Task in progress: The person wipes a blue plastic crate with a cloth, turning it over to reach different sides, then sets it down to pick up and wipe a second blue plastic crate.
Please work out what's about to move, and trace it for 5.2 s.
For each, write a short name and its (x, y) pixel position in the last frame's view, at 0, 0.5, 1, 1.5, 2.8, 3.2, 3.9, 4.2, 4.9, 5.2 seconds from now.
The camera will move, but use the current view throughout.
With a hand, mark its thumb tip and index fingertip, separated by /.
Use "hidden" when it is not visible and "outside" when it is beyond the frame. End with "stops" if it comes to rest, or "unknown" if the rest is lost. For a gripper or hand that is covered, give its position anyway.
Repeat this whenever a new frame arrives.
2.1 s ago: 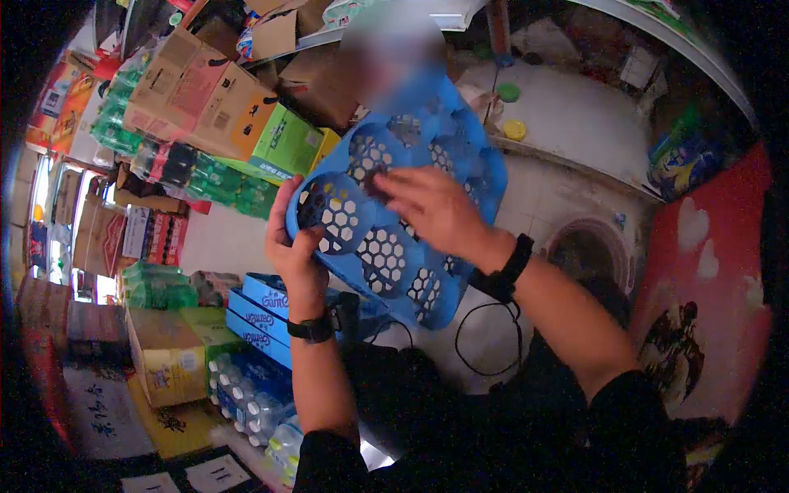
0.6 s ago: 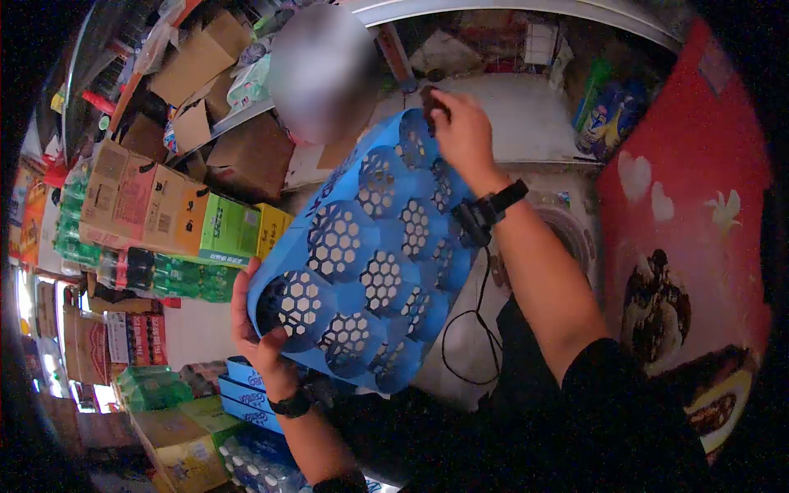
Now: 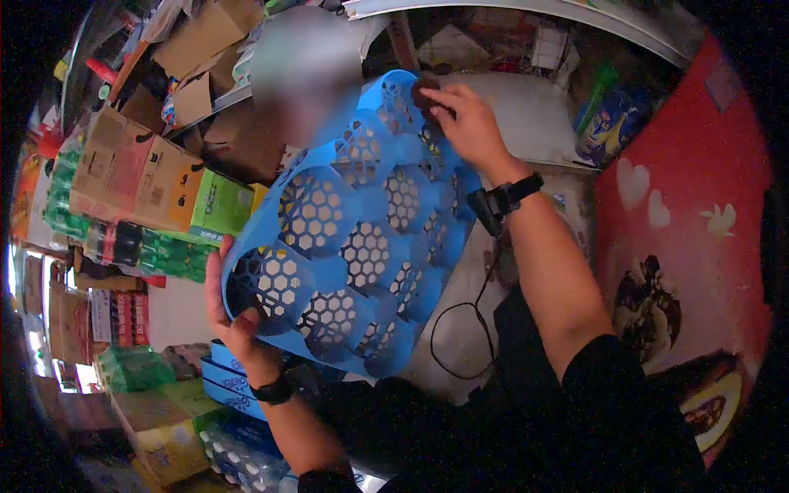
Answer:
blue plastic crate: (357, 228) (341, 227) (321, 228) (305, 245) (265, 274) (290, 263) (291, 257) (286, 269) (282, 284) (267, 267)
dark brown cloth: (427, 99) (437, 129) (439, 165) (399, 216) (340, 312) (336, 275) (358, 247) (355, 259) (342, 283) (333, 268)
left hand: (246, 311)/(212, 250) (229, 307)/(198, 262) (225, 324)/(203, 287) (226, 316)/(205, 291) (212, 308)/(192, 300) (234, 304)/(210, 290) (260, 302)/(210, 283) (259, 293)/(204, 280) (223, 293)/(204, 283) (212, 306)/(185, 291)
right hand: (437, 109)/(430, 91) (442, 136)/(437, 119) (444, 168)/(435, 152) (408, 223)/(395, 212) (353, 327)/(329, 298) (339, 297)/(328, 262) (341, 271)/(354, 241) (341, 283)/(350, 252) (339, 274)/(334, 266) (332, 282)/(322, 251)

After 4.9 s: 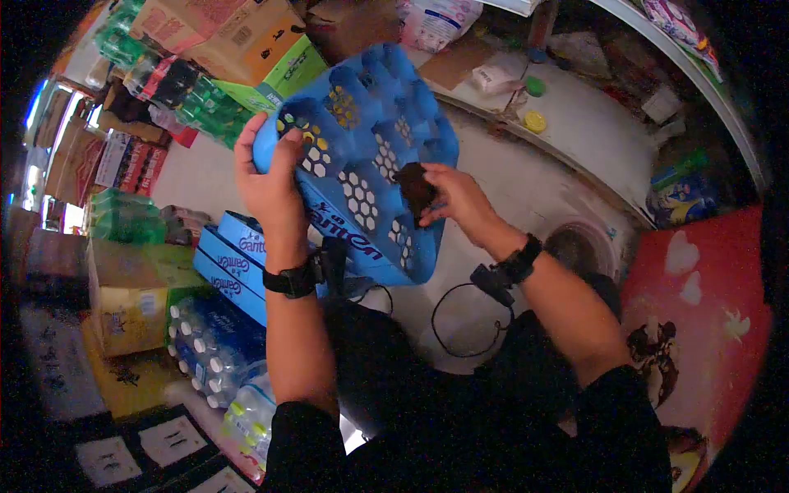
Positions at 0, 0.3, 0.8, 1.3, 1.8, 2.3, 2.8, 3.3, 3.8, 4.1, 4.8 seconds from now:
blue plastic crate: (364, 154) (365, 123) (365, 114) (384, 116) (391, 106) (433, 116) (427, 115) (409, 115) (414, 118) (412, 112) (402, 103)
dark brown cloth: (415, 190) (420, 167) (411, 176) (441, 142) (439, 126) (431, 131) (494, 100) (464, 105) (436, 134) (476, 122) (470, 136)
left hand: (290, 131)/(268, 116) (273, 135)/(244, 110) (273, 135)/(235, 111) (285, 140)/(244, 107) (297, 145)/(251, 110) (389, 156)/(324, 107) (383, 153)/(328, 103) (315, 141)/(276, 103) (298, 139)/(267, 105) (283, 140)/(258, 103) (252, 153)/(250, 115)
right hand: (420, 177)/(412, 170) (414, 180)/(415, 146) (413, 195)/(412, 165) (446, 154)/(438, 137) (448, 152)/(450, 108) (432, 167)/(429, 129) (496, 111)/(498, 95) (465, 121)/(478, 101) (435, 162)/(444, 134) (475, 132)/(478, 111) (467, 147)/(478, 126)

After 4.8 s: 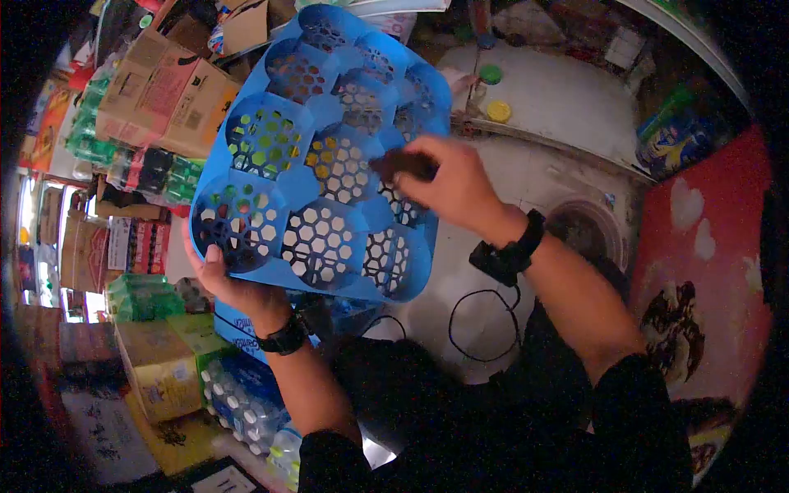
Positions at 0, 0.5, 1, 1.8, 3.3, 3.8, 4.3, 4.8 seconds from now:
blue plastic crate: (327, 158) (342, 155) (360, 147) (342, 152) (372, 163) (388, 163) (375, 159) (388, 155)
dark brown cloth: (402, 165) (449, 106) (487, 76) (451, 94) (458, 74) (459, 89) (530, 48) (503, 69)
left hand: (210, 249)/(204, 210) (203, 257)/(211, 212) (206, 256)/(212, 204) (220, 253)/(199, 208) (272, 260)/(227, 197) (335, 273)/(265, 206) (235, 250)/(222, 199) (223, 267)/(211, 210)
right hand: (401, 178)/(409, 152) (441, 117)/(448, 97) (477, 78)/(491, 65) (446, 105)/(455, 89) (452, 75)/(464, 72) (460, 96)/(474, 69) (532, 42)/(545, 40) (502, 71)/(510, 44)

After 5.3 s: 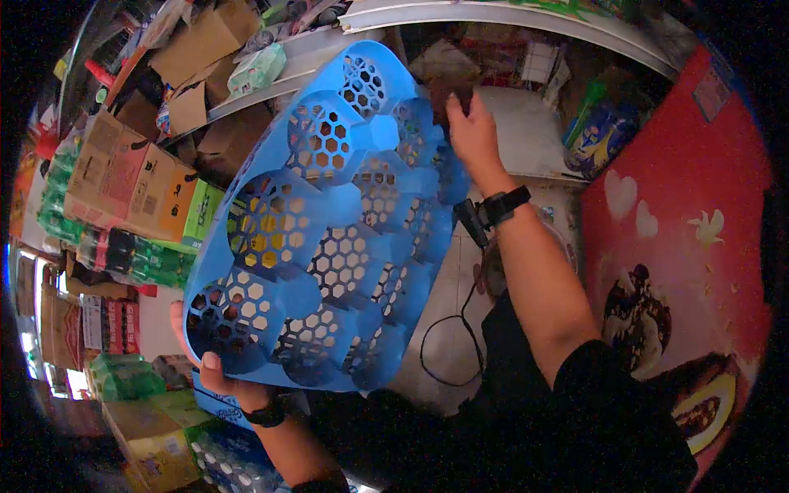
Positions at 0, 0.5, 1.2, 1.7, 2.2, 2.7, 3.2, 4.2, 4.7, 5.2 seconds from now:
blue plastic crate: (330, 232) (353, 244) (310, 223) (311, 231) (324, 242) (317, 239) (314, 235) (310, 239) (303, 247) (293, 247)
dark brown cloth: (449, 97) (437, 111) (448, 117) (414, 129) (420, 121) (416, 124) (405, 123) (372, 127) (336, 142) (372, 161)
left hand: (206, 355)/(184, 299) (279, 371)/(224, 306) (174, 348)/(181, 301) (176, 359)/(175, 316) (214, 376)/(177, 312) (199, 370)/(179, 315) (195, 357)/(173, 302) (227, 350)/(184, 296) (215, 336)/(181, 284) (195, 334)/(179, 293)
right hand: (437, 104)/(449, 88) (439, 112)/(443, 71) (458, 112)/(451, 88) (409, 137)/(415, 96) (414, 131)/(427, 91) (414, 126)/(425, 100) (412, 133)/(421, 106) (379, 137)/(376, 124) (352, 166)/(335, 143) (379, 132)/(364, 128)

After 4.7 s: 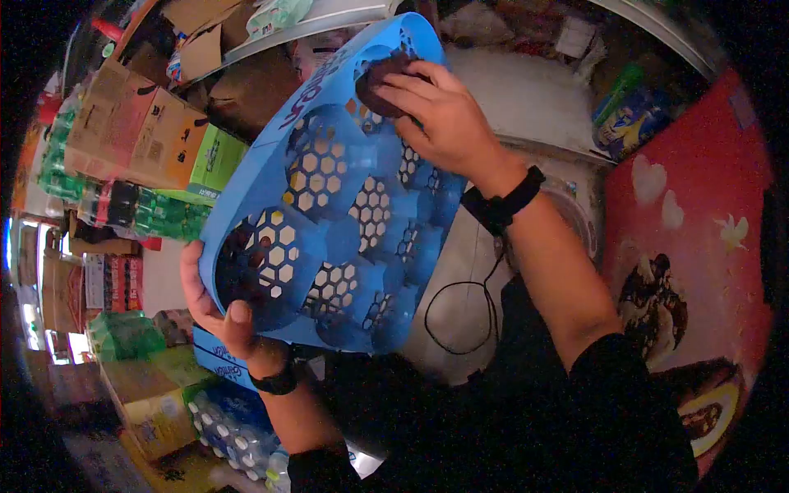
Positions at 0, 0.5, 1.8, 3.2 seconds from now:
blue plastic crate: (339, 197) (326, 197) (289, 226) (271, 196)
dark brown cloth: (386, 84) (425, 109) (349, 232) (371, 159)
left hand: (232, 300)/(191, 237) (207, 298)/(187, 248) (215, 263)/(188, 238) (168, 299)/(170, 255)
right hand: (402, 112)/(386, 85) (439, 79)/(419, 73) (353, 233)/(343, 229) (391, 185)/(377, 168)

